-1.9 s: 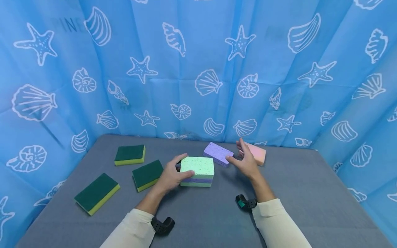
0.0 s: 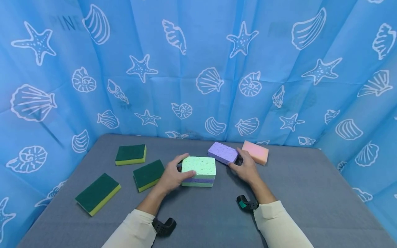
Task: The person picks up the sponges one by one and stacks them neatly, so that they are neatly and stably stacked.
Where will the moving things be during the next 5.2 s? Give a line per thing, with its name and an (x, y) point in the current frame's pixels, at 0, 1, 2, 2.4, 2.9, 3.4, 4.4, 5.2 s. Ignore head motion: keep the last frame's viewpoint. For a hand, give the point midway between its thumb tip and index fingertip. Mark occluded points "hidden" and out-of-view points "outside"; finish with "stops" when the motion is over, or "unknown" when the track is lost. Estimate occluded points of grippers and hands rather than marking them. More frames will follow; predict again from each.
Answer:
purple speckled sponge: (223, 153) (228, 148) (238, 138) (239, 135) (237, 133) (229, 136) (208, 145) (200, 154)
right hand: (238, 155) (241, 150) (254, 141) (256, 139) (255, 138) (247, 140) (227, 148) (218, 154)

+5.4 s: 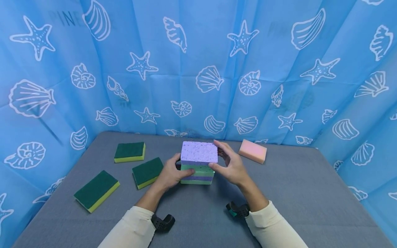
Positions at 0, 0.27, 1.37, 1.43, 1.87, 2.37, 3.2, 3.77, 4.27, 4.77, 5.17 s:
right hand: (216, 153) (215, 154) (214, 157) (214, 157) (214, 158) (214, 158) (214, 159) (214, 158) (223, 153) (250, 139) (270, 133)

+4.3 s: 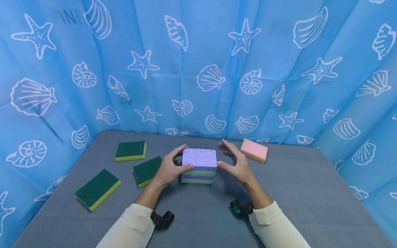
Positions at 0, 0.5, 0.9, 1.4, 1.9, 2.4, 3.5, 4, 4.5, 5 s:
pink sponge: (254, 150) (254, 150) (254, 150) (254, 150) (254, 150) (253, 150) (257, 148) (262, 140) (261, 136) (254, 132)
right hand: (224, 152) (251, 138) (271, 133) (275, 137) (270, 144) (263, 151) (270, 150) (275, 143) (276, 139) (270, 135)

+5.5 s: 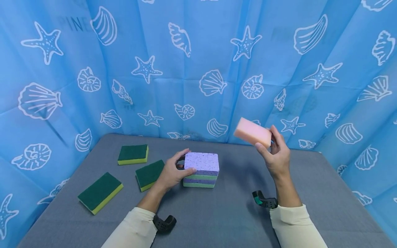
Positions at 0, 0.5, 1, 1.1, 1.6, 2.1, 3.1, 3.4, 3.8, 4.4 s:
pink sponge: (253, 133) (247, 133) (234, 136) (231, 137) (218, 144) (208, 150) (203, 154) stops
right hand: (269, 136) (262, 136) (249, 139) (246, 140) (233, 147) (223, 151) (217, 155) stops

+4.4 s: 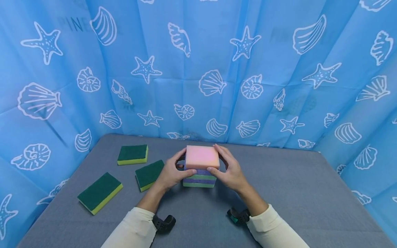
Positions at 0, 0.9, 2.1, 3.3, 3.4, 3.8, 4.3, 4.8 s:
green and yellow scouring sponge: (100, 193) (100, 193) (100, 193) (100, 193) (100, 193) (103, 193) (99, 184) (100, 178)
left hand: (195, 158) (194, 158) (139, 157) (97, 188) (97, 189) (94, 198) (86, 187) (85, 182)

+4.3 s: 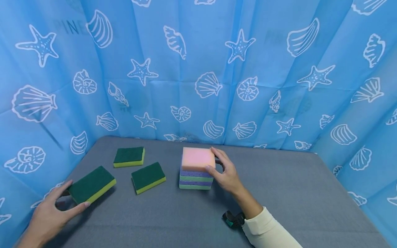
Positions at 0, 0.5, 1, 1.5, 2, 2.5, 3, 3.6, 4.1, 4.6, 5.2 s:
green and yellow scouring sponge: (92, 187) (93, 180) (96, 176) (111, 170) (130, 164) (148, 162) (164, 157) (179, 155) (190, 152) (198, 152) (202, 154)
left hand: (81, 190) (80, 184) (84, 178) (101, 169) (118, 163) (135, 160) (152, 156) (167, 152) (179, 149) (188, 147) (191, 148)

